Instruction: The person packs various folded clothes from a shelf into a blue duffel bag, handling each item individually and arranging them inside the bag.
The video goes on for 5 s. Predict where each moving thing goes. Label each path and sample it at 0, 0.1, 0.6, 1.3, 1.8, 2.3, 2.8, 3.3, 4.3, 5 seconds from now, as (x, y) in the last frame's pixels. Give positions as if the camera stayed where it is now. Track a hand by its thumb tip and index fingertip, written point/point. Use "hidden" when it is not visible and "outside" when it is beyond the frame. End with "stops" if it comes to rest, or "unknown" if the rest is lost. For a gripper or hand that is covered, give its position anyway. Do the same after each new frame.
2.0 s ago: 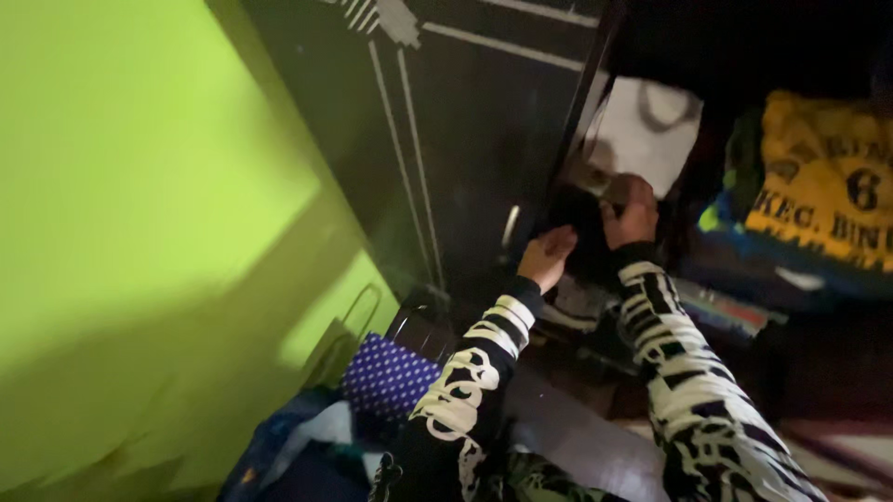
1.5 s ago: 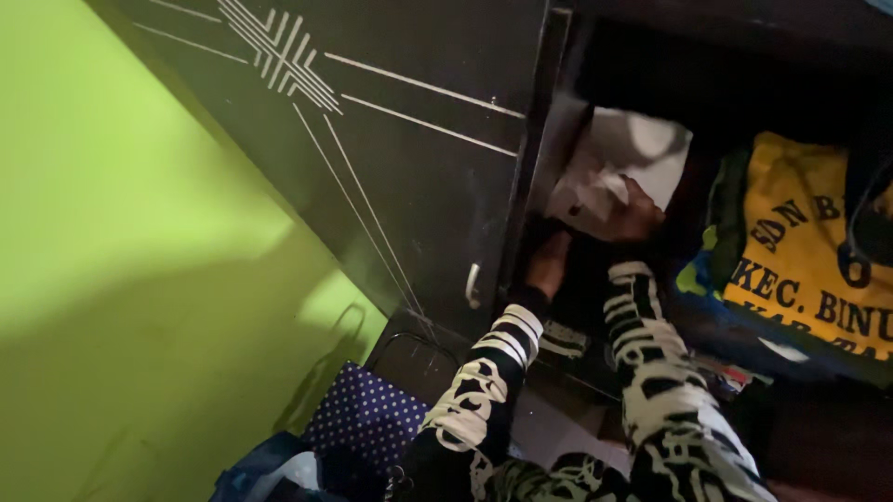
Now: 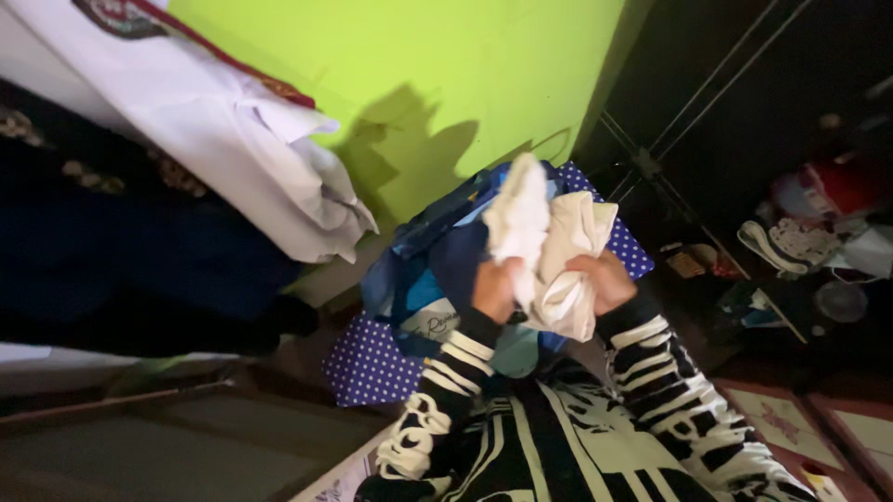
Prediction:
white folded garment: (550, 251) (533, 250) (524, 255) (526, 264) (555, 254) (558, 239) (575, 213) (574, 205) (576, 212) (545, 234)
blue duffel bag: (460, 272) (460, 272) (460, 272) (460, 272) (460, 272) (460, 272) (527, 270) (529, 255) (533, 250) (506, 275)
left hand: (518, 264)/(513, 239) (487, 261)/(488, 244) (472, 282)/(452, 253) (506, 269)/(496, 274) (554, 267)/(552, 253) (555, 250)/(550, 227) (593, 224)/(580, 207) (592, 208)/(579, 194) (605, 240)/(602, 207) (534, 299)/(546, 261)
right hand: (570, 263)/(561, 237) (579, 257)/(563, 248) (560, 244)/(545, 242) (513, 266)/(513, 248) (552, 251)/(554, 234) (600, 229)/(595, 207) (626, 226)/(601, 205) (617, 210)/(598, 184) (628, 217)/(600, 190) (602, 242)/(585, 213)

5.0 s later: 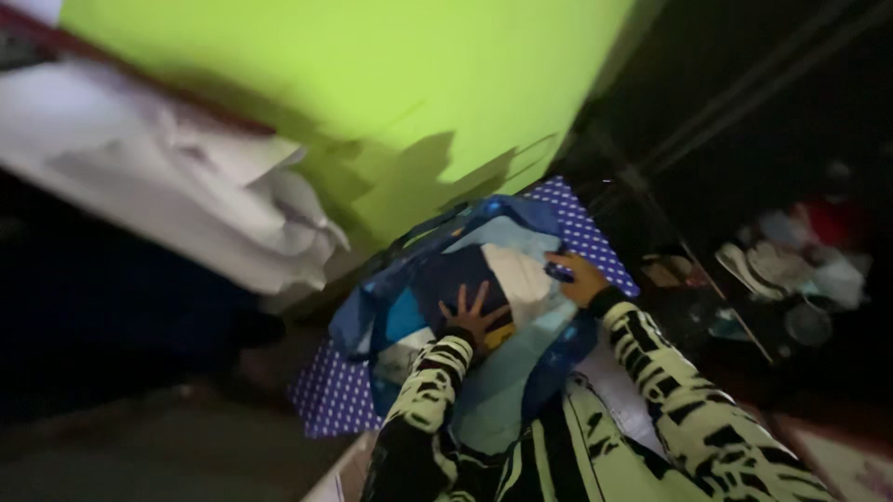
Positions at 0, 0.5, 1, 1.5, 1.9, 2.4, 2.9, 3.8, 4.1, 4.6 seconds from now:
grey folded garment: hidden outside outside outside outside outside (797, 251) (491, 266) (512, 273) (521, 278)
blue duffel bag: (465, 318) (508, 239) (508, 239) (508, 239) (508, 239) (508, 239) (508, 239) (508, 239) (502, 282) (509, 290)
left hand: (495, 348)/(507, 305) (603, 280)/(596, 273) outside outside outside outside (848, 156)/outside (475, 299)/(486, 288) (488, 288)/(493, 282) (509, 250)/(501, 251)
right hand: (566, 285)/(548, 253) (643, 303)/(640, 276) outside outside outside outside outside (565, 242)/(556, 226) (603, 256)/(589, 233) (615, 243)/(581, 216)

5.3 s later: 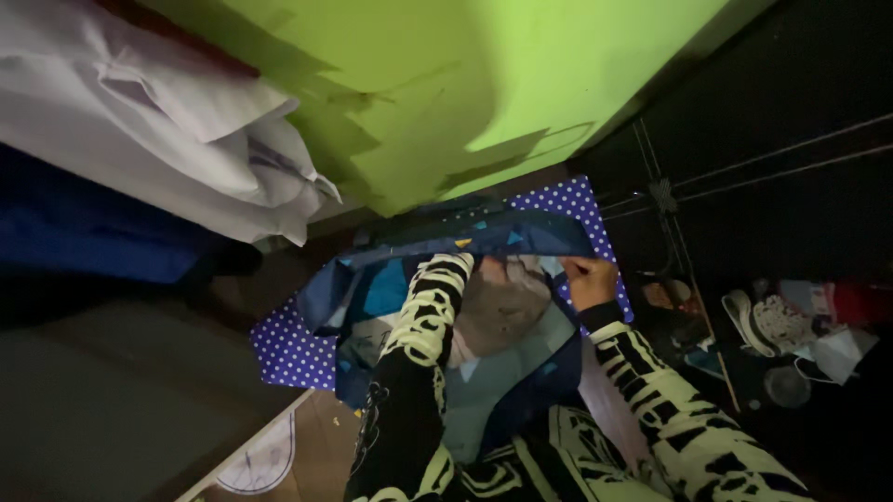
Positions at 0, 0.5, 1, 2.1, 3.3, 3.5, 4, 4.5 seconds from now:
grey folded garment: (502, 304) (509, 306) (518, 286) (512, 279) (463, 292) stops
blue duffel bag: (453, 321) (448, 317) (450, 316) (457, 311) (412, 301) stops
left hand: (505, 263)/(496, 250) (515, 268)/(502, 247) (492, 274)/(482, 240) (529, 279)/(511, 245) (508, 325)/(506, 278) (538, 325)/(529, 286) (856, 360)/(855, 323) outside
right hand: (563, 258)/(567, 256) (559, 265)/(558, 260) (577, 318)/(552, 269) (568, 315)/(549, 264) (543, 321)/(550, 292) (581, 326)/(587, 299) outside outside

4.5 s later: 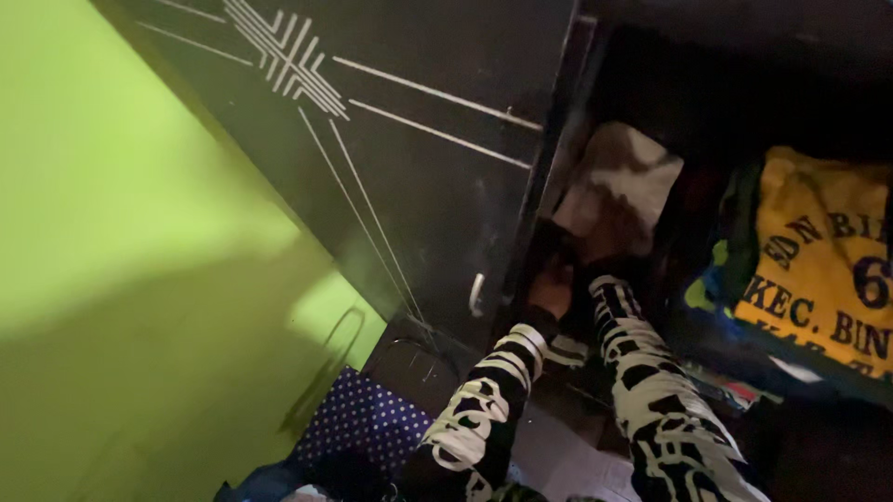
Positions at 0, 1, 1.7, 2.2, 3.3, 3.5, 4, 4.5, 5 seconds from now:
beige folded shorts: (621, 185) (553, 278) outside outside outside outside outside outside outside
blue duffel bag: (286, 485) (286, 485) (286, 485) (286, 485) outside outside outside outside outside
left hand: (569, 269)/(560, 259) (500, 323)/(527, 324) outside outside outside outside outside outside outside
right hand: (589, 213)/(610, 189) (544, 365)/(564, 340) outside outside outside outside outside outside outside

